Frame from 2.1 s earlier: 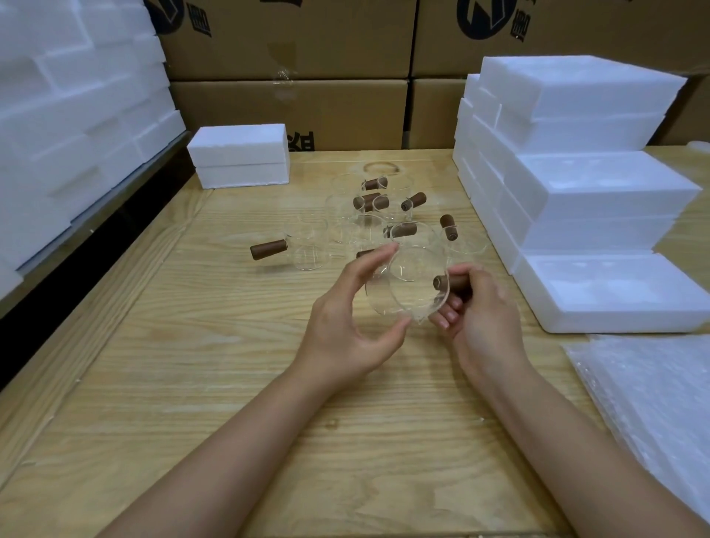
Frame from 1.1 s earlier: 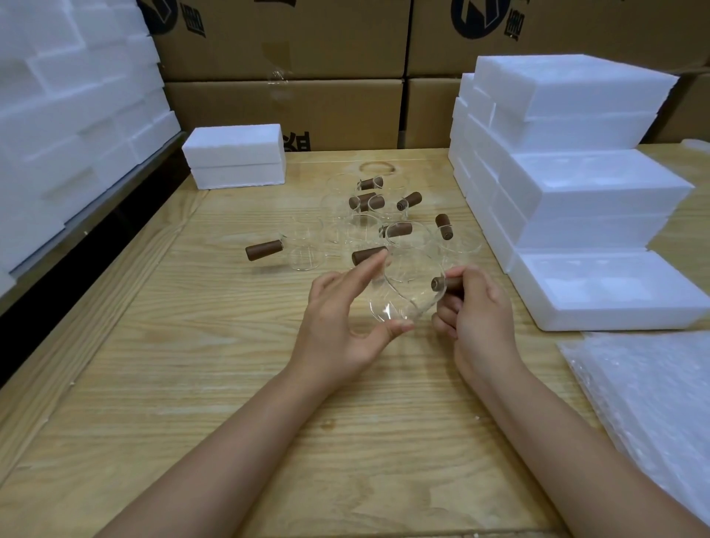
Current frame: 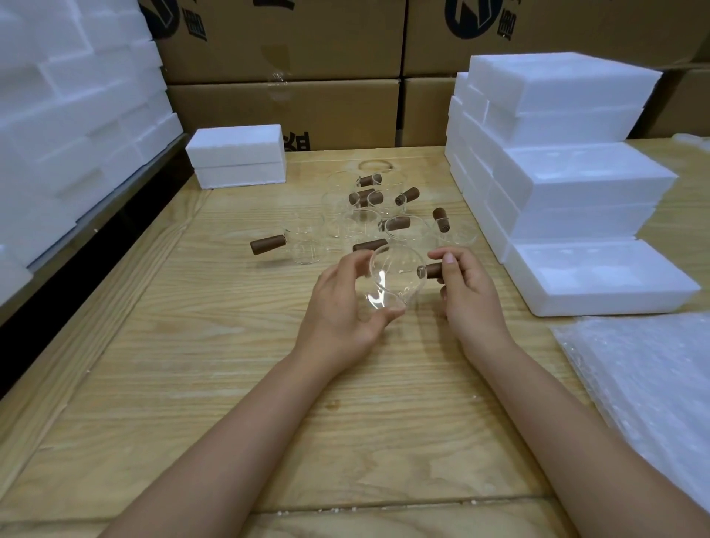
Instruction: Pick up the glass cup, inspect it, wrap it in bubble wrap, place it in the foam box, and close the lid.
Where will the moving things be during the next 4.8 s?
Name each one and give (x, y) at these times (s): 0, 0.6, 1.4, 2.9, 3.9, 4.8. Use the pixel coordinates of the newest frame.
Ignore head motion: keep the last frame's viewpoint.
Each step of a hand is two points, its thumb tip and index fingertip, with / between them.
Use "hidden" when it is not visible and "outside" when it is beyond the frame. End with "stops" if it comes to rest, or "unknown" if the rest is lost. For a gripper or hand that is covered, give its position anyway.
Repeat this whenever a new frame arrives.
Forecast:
glass cup with wooden handle: (394, 277) (396, 283) (398, 287) (409, 281) (389, 237) (411, 252)
bubble wrap sheet: (648, 388) hidden hidden (322, 236) (379, 233) (407, 257)

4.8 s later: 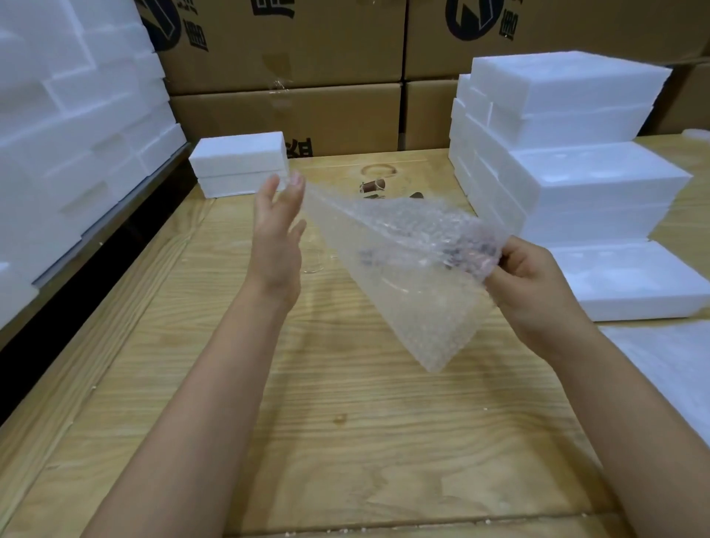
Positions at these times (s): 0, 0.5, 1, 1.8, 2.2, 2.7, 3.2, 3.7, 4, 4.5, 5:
glass cup with wooden handle: (416, 257) (406, 246) (409, 244) (382, 241) (378, 241) (412, 259) (413, 267) (414, 305) (418, 308) (422, 312) (428, 302)
bubble wrap sheet: (413, 266) (435, 263) (438, 260) (424, 238) (411, 233) (453, 235) (447, 234) (426, 281) (423, 303) (425, 319) (429, 309)
left hand: (310, 180)/(309, 169) (402, 259)/(374, 219) (425, 245)/(404, 232) (407, 232)/(404, 225) (394, 227)/(400, 230) (419, 265)/(424, 245) (419, 284)/(405, 251) (397, 330)/(419, 267) (401, 339)/(422, 261) (421, 294)/(433, 266) (436, 303)/(430, 245)
right hand: (457, 256)/(450, 249) (461, 260)/(459, 254) (457, 266)/(444, 281) (503, 244)/(504, 210) (460, 238)/(442, 244) (487, 228)/(495, 235) (450, 245)/(456, 239) (442, 250)/(429, 264) (415, 300)/(424, 270) (432, 308)/(409, 244) (439, 280)/(423, 258)

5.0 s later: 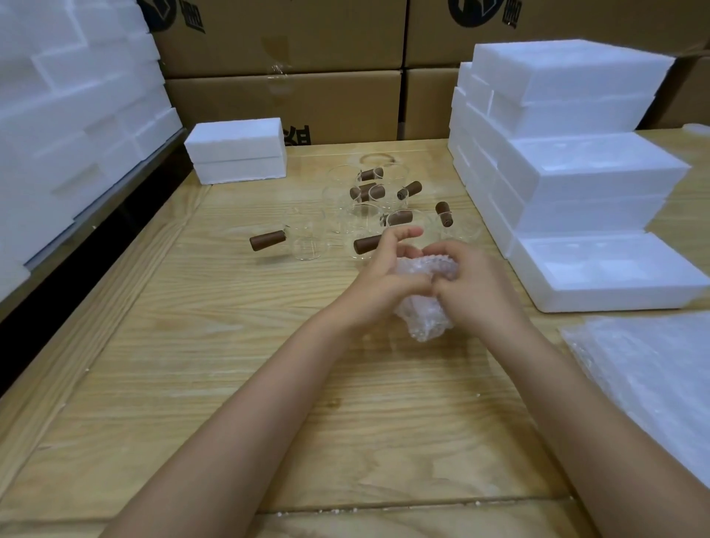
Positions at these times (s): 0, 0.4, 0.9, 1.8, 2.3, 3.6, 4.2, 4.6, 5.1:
glass cup with wooden handle: (424, 291) (409, 275) (422, 284) (403, 271) (406, 263) (408, 256) (408, 256) (409, 263) (398, 238)
bubble wrap sheet: (425, 296) (409, 270) (422, 284) (408, 270) (410, 261) (412, 254) (412, 254) (412, 260) (403, 236)
white foam box base: (608, 271) (608, 271) (608, 271) (608, 271) (614, 270) (428, 306) (422, 339) stops
left hand: (432, 289)/(427, 232) (400, 275)/(405, 239) (403, 278)/(427, 238) (422, 287)/(388, 238) (435, 279)/(385, 220) (327, 272)/(345, 258) (338, 305)/(355, 262) (360, 258)/(380, 265) (366, 253)/(368, 222)
right hand: (435, 268)/(420, 245) (407, 269)/(420, 212) (427, 285)/(420, 276) (439, 259)/(434, 244) (522, 258)/(553, 244) (487, 264)/(470, 258) (466, 322)/(463, 303) (458, 259)/(456, 254) (461, 230)/(462, 219)

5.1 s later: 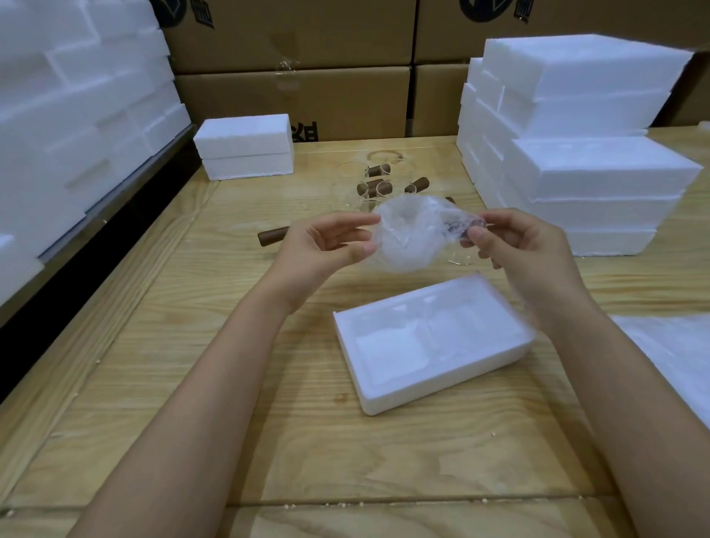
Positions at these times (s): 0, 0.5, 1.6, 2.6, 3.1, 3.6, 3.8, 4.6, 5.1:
glass cup with wooden handle: (408, 233) (404, 257) (418, 243) (401, 272) (391, 297) stops
bubble wrap sheet: (414, 231) (402, 252) (414, 249) (402, 271) (395, 296) stops
white foam box base: (433, 342) (433, 342) (431, 343) (431, 320) stops
white foam box lid: (601, 166) (601, 166) (601, 166) (601, 166) (601, 166) (601, 166) (601, 166) (606, 163) (490, 65)
left hand: (374, 249)/(377, 218) (377, 227)/(381, 255) (369, 329)/(394, 279) (376, 295)/(392, 243) (372, 322)/(379, 285) (384, 319)/(390, 284) (382, 314)/(390, 283) (349, 245)/(377, 241) (357, 243)/(355, 207)
right hand: (470, 227)/(471, 216) (464, 220)/(461, 252) (482, 229)/(471, 227) (449, 255)/(454, 264) (441, 282)/(448, 285) (441, 304)/(447, 297) (444, 303)/(447, 293) (524, 197)/(553, 165) (528, 123)/(550, 78)

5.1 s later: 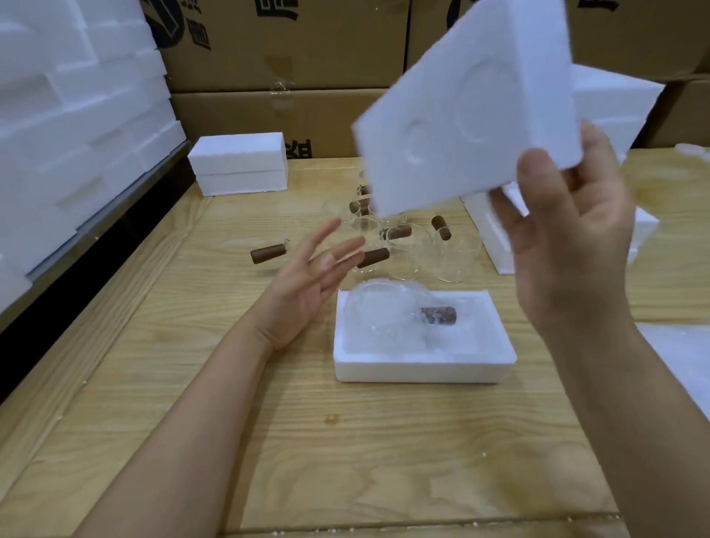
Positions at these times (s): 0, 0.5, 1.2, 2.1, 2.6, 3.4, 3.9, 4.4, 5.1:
white foam box base: (423, 336) (423, 336) (423, 336) (423, 336) (423, 336) (419, 364) (415, 336) (400, 327) (389, 307)
white foam box lid: (472, 105) (423, 228) (426, 291) (430, 305) (430, 306) (428, 307) (416, 285) (401, 277) (389, 256)
left hand: (348, 265)/(347, 227) (334, 232)/(329, 221) (350, 286)/(356, 234) (345, 310)/(366, 249) (343, 309)/(357, 242) (360, 377)/(360, 277) (341, 348)/(347, 258) (317, 331)/(338, 259) (344, 301)/(354, 215)
right hand: (509, 158)/(528, 115) (529, 220)/(516, 218) (490, 274)/(481, 250) (484, 286)/(463, 249) (489, 266)/(471, 234) (504, 273)/(479, 250) (514, 261)/(478, 255) (483, 257)/(441, 266) (469, 243)/(451, 231)

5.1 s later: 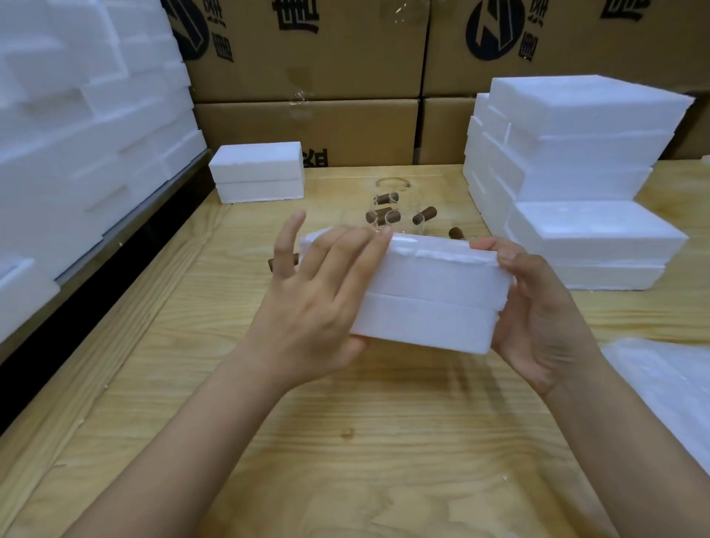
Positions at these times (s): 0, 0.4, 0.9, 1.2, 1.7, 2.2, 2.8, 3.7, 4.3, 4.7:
white foam box base: (410, 322) (294, 205) (253, 139) (253, 140) stops
white foam box lid: (410, 270) (293, 158) (246, 108) (247, 109) (249, 112) stops
glass cup with wooden handle: (323, 255) (323, 255) (323, 255) (323, 255) (323, 255) (323, 255) (323, 255) (340, 287) (358, 305) (396, 319)
left hand: (362, 312)/(375, 227) (273, 217)/(252, 158) (235, 160)/(223, 102) unknown
right hand: (493, 258)/(473, 246) (376, 333)/(373, 288) (336, 262)/(342, 264) unknown

